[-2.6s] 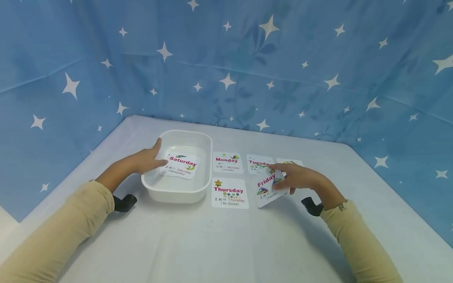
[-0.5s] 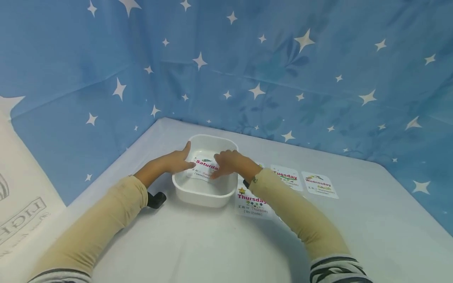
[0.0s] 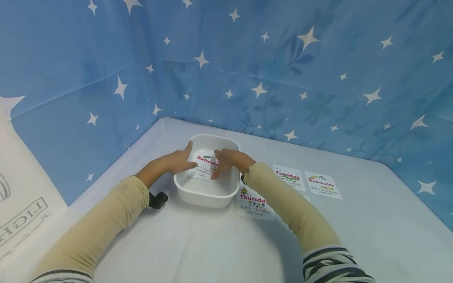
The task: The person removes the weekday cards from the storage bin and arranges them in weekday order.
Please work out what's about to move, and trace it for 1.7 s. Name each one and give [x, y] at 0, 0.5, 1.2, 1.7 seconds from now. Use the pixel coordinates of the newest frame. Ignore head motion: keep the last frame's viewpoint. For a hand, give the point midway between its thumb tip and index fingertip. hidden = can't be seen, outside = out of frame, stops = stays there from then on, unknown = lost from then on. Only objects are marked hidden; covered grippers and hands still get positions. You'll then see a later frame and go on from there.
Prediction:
Saturday flashcard: [206, 165] [205, 164] [207, 150] [214, 139]
right hand: [216, 163] [215, 160] [216, 145] [227, 133]

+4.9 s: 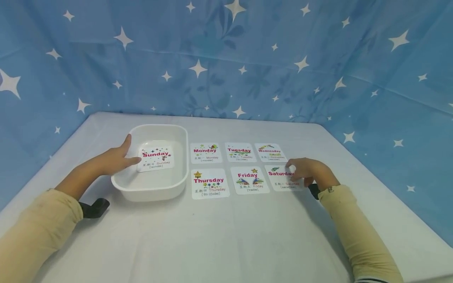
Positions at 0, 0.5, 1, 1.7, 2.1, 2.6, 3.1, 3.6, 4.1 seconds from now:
Sunday flashcard: [156, 157] [156, 157] [156, 157] [153, 158] [154, 158] [152, 145] [181, 125] [245, 146] hidden
right hand: [292, 174] [270, 150] [170, 145] [165, 156] [166, 156] [158, 135] [191, 112] [255, 145] unknown

